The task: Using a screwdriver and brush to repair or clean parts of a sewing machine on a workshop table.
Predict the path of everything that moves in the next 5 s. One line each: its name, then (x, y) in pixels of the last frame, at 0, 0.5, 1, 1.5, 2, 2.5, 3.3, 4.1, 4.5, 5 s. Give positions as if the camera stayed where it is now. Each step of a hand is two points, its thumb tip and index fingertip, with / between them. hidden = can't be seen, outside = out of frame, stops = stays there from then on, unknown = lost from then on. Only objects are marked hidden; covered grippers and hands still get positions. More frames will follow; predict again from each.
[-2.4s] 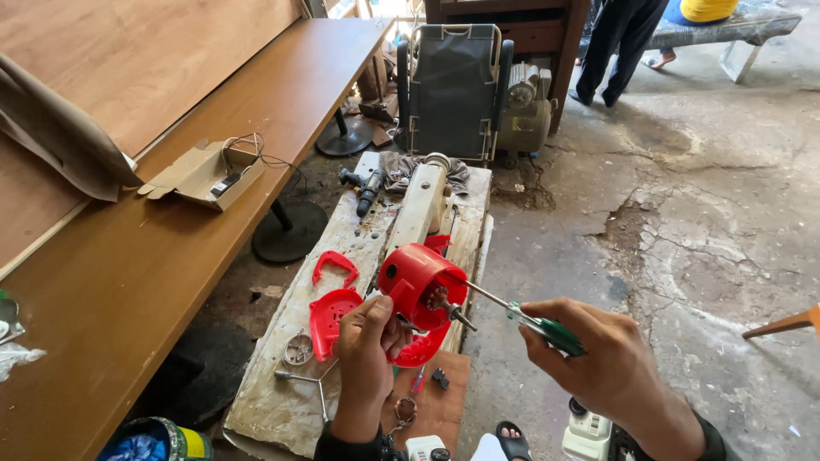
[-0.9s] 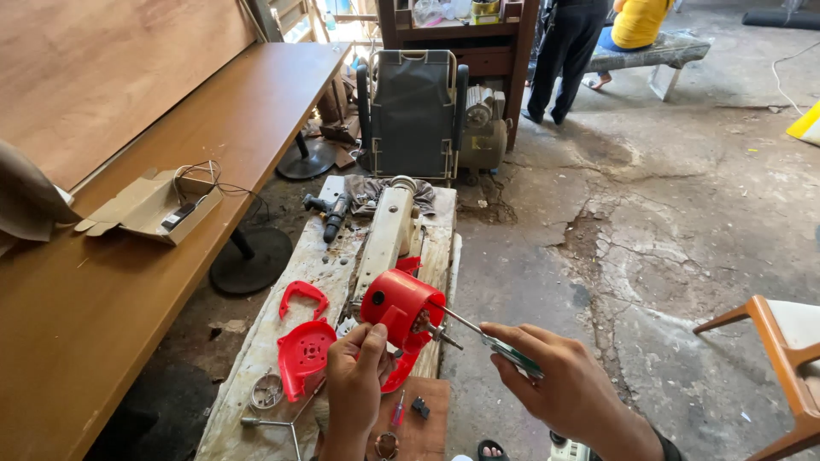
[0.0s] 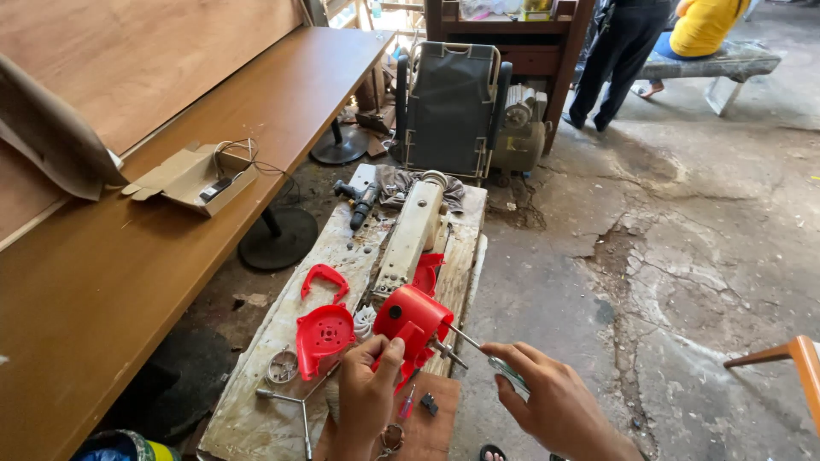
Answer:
red plastic motor housing: (413, 327) (396, 335) (398, 337) (402, 338) (401, 336) (397, 337) (395, 332) (395, 328) (394, 322) (386, 322)
green-handled screwdriver: (493, 361) (472, 358) (485, 359) (480, 364) (477, 359) (483, 359) (478, 359) (483, 359) (488, 355) (516, 370)
left hand: (397, 340)/(395, 371) (379, 355)/(377, 386) (377, 356)/(375, 389) (384, 357)/(385, 389) (384, 356)/(383, 390) (375, 356)/(375, 388) (372, 357)/(375, 387) (376, 353)/(380, 384) (366, 348)/(369, 380) (333, 338)/(343, 374)
right hand: (497, 380)/(479, 341) (483, 379)/(467, 356) (496, 378)/(477, 350) (491, 386)/(472, 356) (488, 380)/(470, 353) (493, 379)/(474, 349) (485, 381)/(468, 349) (493, 377)/(479, 352) (493, 376)/(488, 343) (530, 396)/(528, 364)

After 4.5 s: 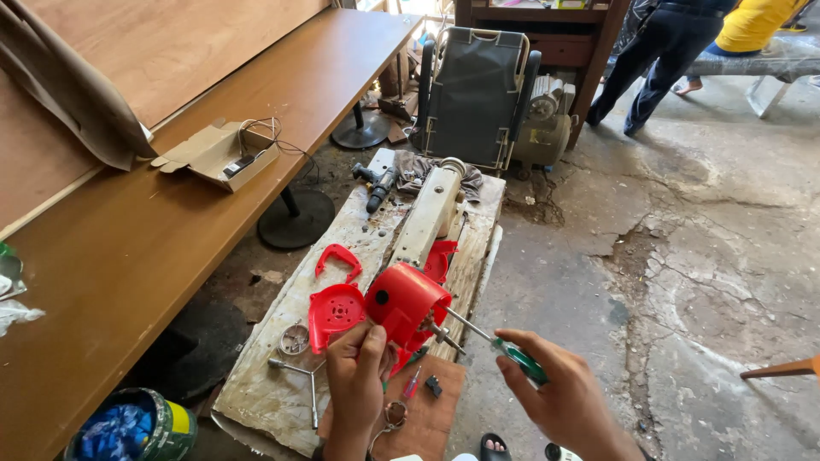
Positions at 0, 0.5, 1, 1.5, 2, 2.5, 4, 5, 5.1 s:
red plastic motor housing: (406, 305) (398, 304) (406, 298) (404, 302) (396, 323) (400, 318) (360, 315) (360, 303) (354, 303)
green-handled screwdriver: (497, 342) (525, 358) (520, 355) (493, 342) (478, 368) (482, 354) (453, 330) (474, 335) (477, 341)
left hand: (377, 327)/(379, 358) (346, 316)/(355, 350) (363, 313)/(364, 349) (361, 314)/(364, 350) (366, 334)/(368, 360) (374, 334)/(383, 353) (323, 333)/(335, 366) (311, 317)/(322, 350) (301, 317)/(311, 351)
right hand: (501, 363)/(498, 331) (537, 384)/(537, 353) (526, 381)/(527, 352) (495, 366)/(491, 340) (482, 388)/(472, 352) (486, 370)/(483, 341) (454, 345)/(450, 319) (496, 364)/(480, 329) (498, 376)/(484, 331)

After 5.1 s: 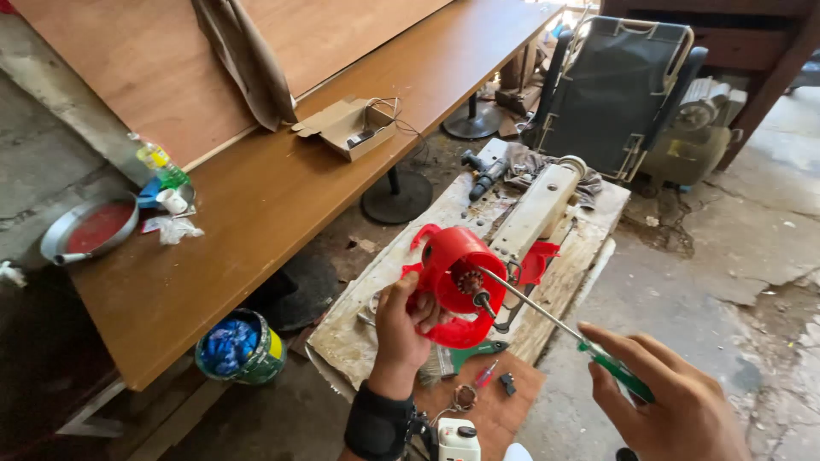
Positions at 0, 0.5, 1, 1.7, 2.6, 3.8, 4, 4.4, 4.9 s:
red plastic motor housing: (459, 271) (441, 261) (451, 261) (453, 267) (450, 266) (459, 273) (464, 277) (454, 275) (458, 273)
green-handled screwdriver: (577, 337) (576, 374) (512, 344) (514, 346) (510, 354) (521, 352) (528, 366) (524, 348) (529, 346)
left hand: (411, 273)/(413, 305) (382, 267)/(391, 300) (388, 269)/(400, 301) (387, 270)/(399, 304) (391, 273)/(401, 302) (408, 285)/(414, 323) (410, 289)/(414, 326) (397, 281)/(406, 316) (403, 281)/(410, 317)
right hand: (594, 377)/(586, 329) (596, 407)/(599, 359) (514, 371)/(523, 346) (520, 389)/(514, 344) (506, 394)/(514, 351) (530, 392)/(528, 354) (543, 413)/(533, 363) (540, 399)/(523, 346) (538, 388)/(534, 346)

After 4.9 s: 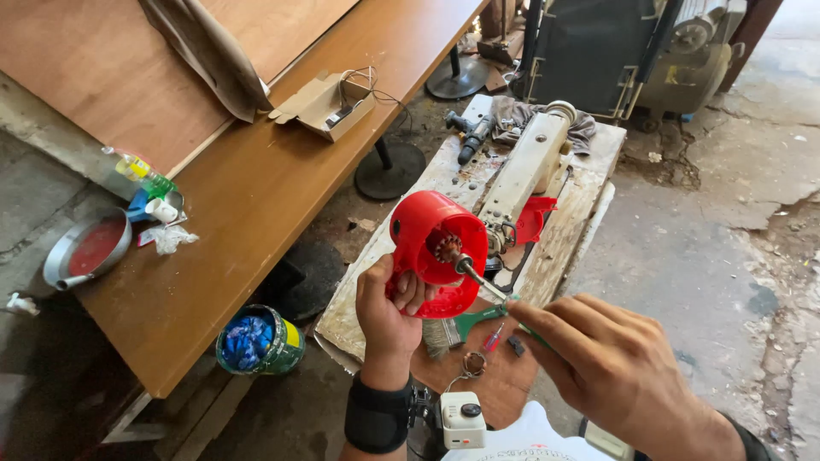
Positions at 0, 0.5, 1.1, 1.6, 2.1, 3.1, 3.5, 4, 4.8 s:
green-handled screwdriver: (512, 305) (524, 323) (509, 302) (512, 311) (527, 313) (529, 310) (560, 303) (560, 304) (568, 306)
left hand: (383, 256)/(395, 290) (401, 262)/(400, 297) (399, 252)/(406, 285) (395, 258)/(404, 286) (399, 260)/(406, 290) (415, 263)/(421, 294) (391, 260)/(402, 289) (409, 262)/(416, 292) (410, 262)/(415, 288)
right hand: (525, 344)/(516, 304) (531, 358)/(523, 316) (514, 336)/(515, 308) (520, 344)/(512, 311) (536, 337)/(534, 311) (533, 332)/(533, 303) (575, 331)/(575, 302) (573, 332)/(571, 302) (584, 330)/(578, 297)

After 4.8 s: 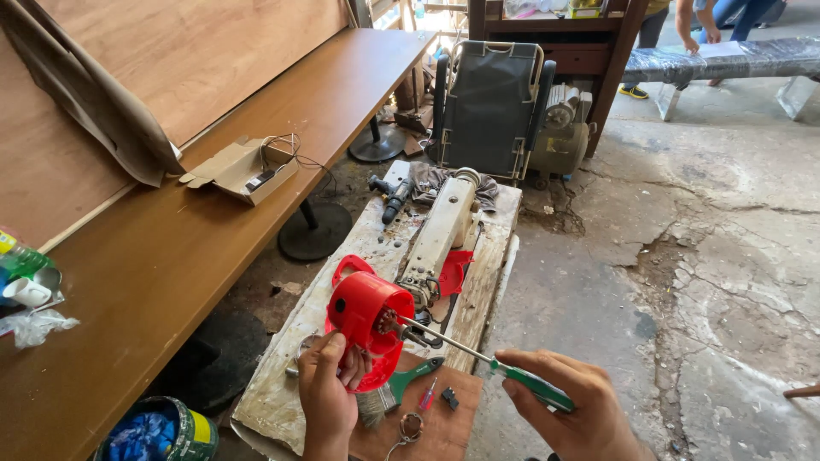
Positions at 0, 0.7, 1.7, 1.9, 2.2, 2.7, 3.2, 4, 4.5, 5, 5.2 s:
red plastic motor housing: (369, 314) (372, 309) (390, 305) (390, 306) (396, 306) (395, 307) (381, 307) (400, 308) (398, 309) (386, 302) (390, 304)
green-handled screwdriver: (495, 365) (497, 362) (481, 329) (479, 332) (481, 331) (484, 339) (496, 344) (478, 346) (478, 343) (488, 355) (478, 354)
left hand: (338, 335)/(345, 363) (341, 332)/(348, 362) (354, 323)/(357, 362) (351, 323)/(353, 360) (356, 324)/(360, 358) (355, 323)/(358, 359) (327, 321)/(338, 351) (349, 323)/(356, 356) (350, 324)/(356, 359) (330, 316)/(343, 347) (332, 319)/(345, 350)
right hand: (511, 388)/(502, 356) (513, 391)/(499, 347) (493, 360)/(481, 331) (487, 358)/(478, 331) (490, 357)/(482, 329) (493, 361)/(481, 335) (519, 375)/(507, 337) (488, 378)/(479, 339) (488, 376)/(479, 342) (504, 389)/(493, 350) (496, 387)/(483, 352)

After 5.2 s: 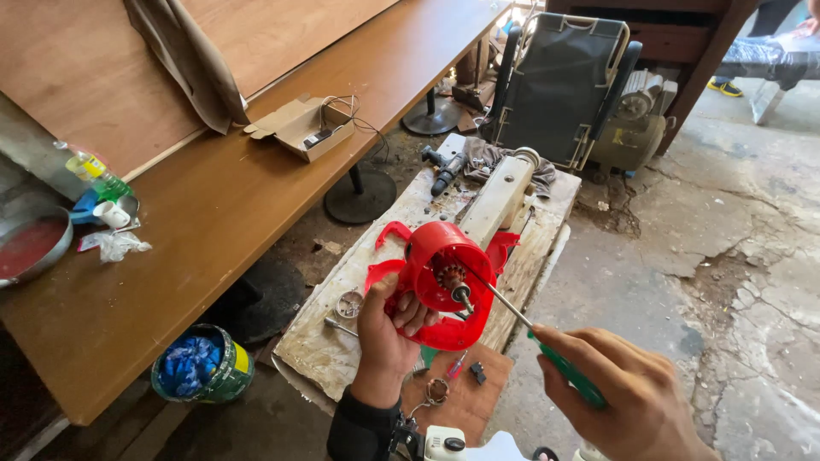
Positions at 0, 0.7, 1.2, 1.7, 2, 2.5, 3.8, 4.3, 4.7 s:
green-handled screwdriver: (533, 332) (520, 327) (516, 329) (534, 326) (541, 323) (536, 331) (537, 326) (551, 343) (534, 327)
left hand: (388, 276)/(397, 307) (389, 276)/(396, 307) (389, 278)/(396, 308) (407, 285)/(405, 319) (414, 289)/(408, 323) (402, 282)/(401, 313) (404, 288)/(399, 327) (393, 282)/(394, 318) (407, 291)/(401, 329)
right hand: (547, 367)/(540, 330) (523, 359)/(519, 324) (521, 363)/(519, 330) (538, 361)/(531, 325) (542, 358)/(539, 315) (541, 363)/(540, 328) (544, 355)/(535, 321) (559, 373)/(561, 342) (542, 358)/(537, 328)

